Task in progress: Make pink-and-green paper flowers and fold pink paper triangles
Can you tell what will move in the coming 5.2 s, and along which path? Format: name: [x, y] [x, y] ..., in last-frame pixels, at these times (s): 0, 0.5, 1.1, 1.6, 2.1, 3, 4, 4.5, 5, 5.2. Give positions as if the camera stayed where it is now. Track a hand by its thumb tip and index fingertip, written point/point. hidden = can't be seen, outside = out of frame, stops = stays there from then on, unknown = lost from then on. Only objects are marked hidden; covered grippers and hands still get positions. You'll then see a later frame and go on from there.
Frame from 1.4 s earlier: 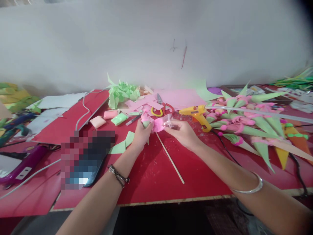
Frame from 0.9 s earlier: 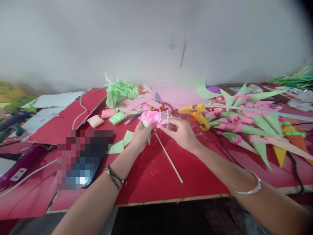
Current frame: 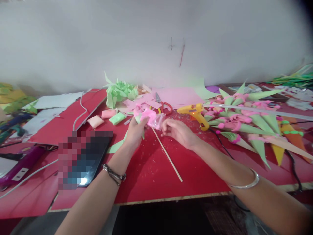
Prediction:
green paper cone flower with pink top: [138, 117] [137, 118] [140, 119] [140, 118] [141, 119] [136, 114] [148, 122] [148, 123] [157, 125] [160, 126]
clear packet of pink clay: [153, 119] [150, 118] [154, 119] [155, 122] [156, 122] [152, 125] [146, 125] stops
left hand: [148, 117]/[145, 119] [146, 118]/[143, 120] [150, 118]/[146, 117] [151, 119]/[147, 120] [151, 119]/[147, 121] [140, 113]/[141, 120] [146, 113]/[152, 125] [144, 113]/[152, 127] unknown
right hand: [166, 122]/[166, 129] [162, 127]/[159, 123] [158, 132]/[156, 128] [159, 136]/[160, 136] [159, 137]/[161, 136] [161, 127]/[163, 126] [160, 127]/[160, 128] [162, 123]/[162, 129] [165, 121]/[164, 121] [166, 121]/[167, 119]

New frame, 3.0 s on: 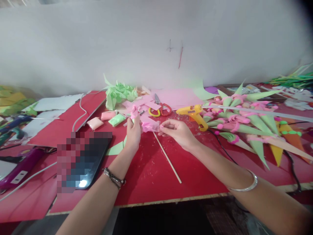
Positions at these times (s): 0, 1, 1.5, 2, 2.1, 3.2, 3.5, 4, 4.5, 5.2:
green paper cone flower with pink top: [135, 116] [147, 124] [147, 124] [156, 127] [159, 128] [161, 129] [161, 129] [161, 129] [145, 123] [146, 124]
left hand: [139, 115]/[140, 122] [145, 115]/[151, 127] [143, 114]/[151, 129] unknown
right hand: [160, 128]/[162, 128] [159, 129]/[159, 129] [161, 125]/[160, 130] [164, 123]/[163, 122] [164, 123]/[166, 121] [164, 123]/[164, 120] [165, 123]/[165, 122] [167, 120]/[166, 121] [164, 129]/[158, 127] [159, 135]/[160, 136]

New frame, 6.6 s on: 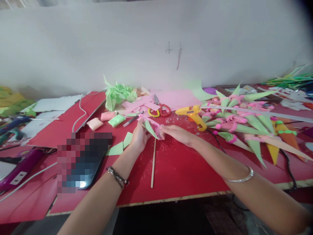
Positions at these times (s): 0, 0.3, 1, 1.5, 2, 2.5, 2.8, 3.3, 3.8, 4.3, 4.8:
green paper cone flower with pink top: [148, 126] [148, 126] [148, 126] [148, 126] [144, 123] stops
left hand: [144, 119]/[150, 122] [144, 119]/[150, 122] [144, 118]/[149, 123] [144, 118]/[150, 122] [140, 118]/[147, 120] stops
right hand: [160, 127]/[163, 139] [158, 137]/[157, 138] [156, 146]/[158, 144] [158, 141]/[161, 141] [160, 132]/[158, 136] [160, 130]/[160, 132] [161, 130]/[160, 131] [161, 130]/[160, 128] [162, 127]/[164, 129] [162, 129]/[164, 127] [163, 125]/[161, 126]

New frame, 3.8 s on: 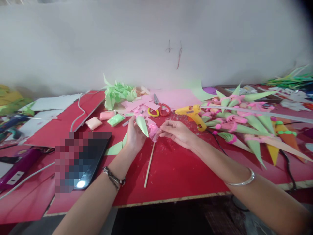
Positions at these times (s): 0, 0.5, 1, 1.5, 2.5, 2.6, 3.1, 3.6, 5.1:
green paper cone flower with pink top: [141, 122] [142, 123] [143, 123] [143, 123] [142, 122] [142, 123] [142, 123] [143, 123] [151, 127]
left hand: [136, 116]/[145, 118] [137, 116]/[146, 119] [138, 116]/[147, 119] [138, 115]/[147, 119] [139, 116]/[147, 119] [138, 116]/[147, 119] [139, 116]/[147, 119] [138, 116]/[147, 119] [146, 117]/[154, 122]
right hand: [161, 127]/[163, 129] [161, 129]/[163, 126] [163, 125]/[161, 126] [161, 128]/[159, 125] [163, 126]/[159, 123] [164, 125]/[158, 122] [162, 127]/[159, 121] [164, 126]/[159, 122] [163, 124]/[164, 124]

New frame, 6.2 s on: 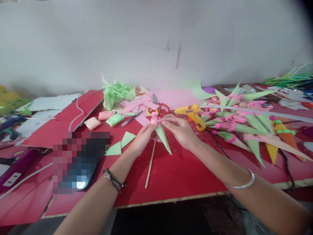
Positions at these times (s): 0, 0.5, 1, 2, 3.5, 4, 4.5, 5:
green paper cone flower with pink top: [159, 130] [159, 130] [145, 124] stops
left hand: [158, 122]/[164, 125] [157, 122]/[162, 125] [141, 118]/[146, 121] stops
right hand: [163, 123]/[159, 121] [166, 119]/[163, 118] [163, 132]/[160, 135] [156, 147]/[156, 146] [159, 132]/[155, 131] [159, 130]/[157, 131] [161, 125]/[156, 127] [164, 122]/[161, 121]

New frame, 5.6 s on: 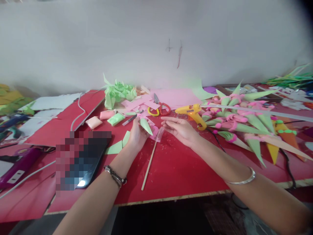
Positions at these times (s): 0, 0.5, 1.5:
left hand: [141, 117]/[147, 120] [142, 116]/[148, 121] [133, 111]/[141, 116]

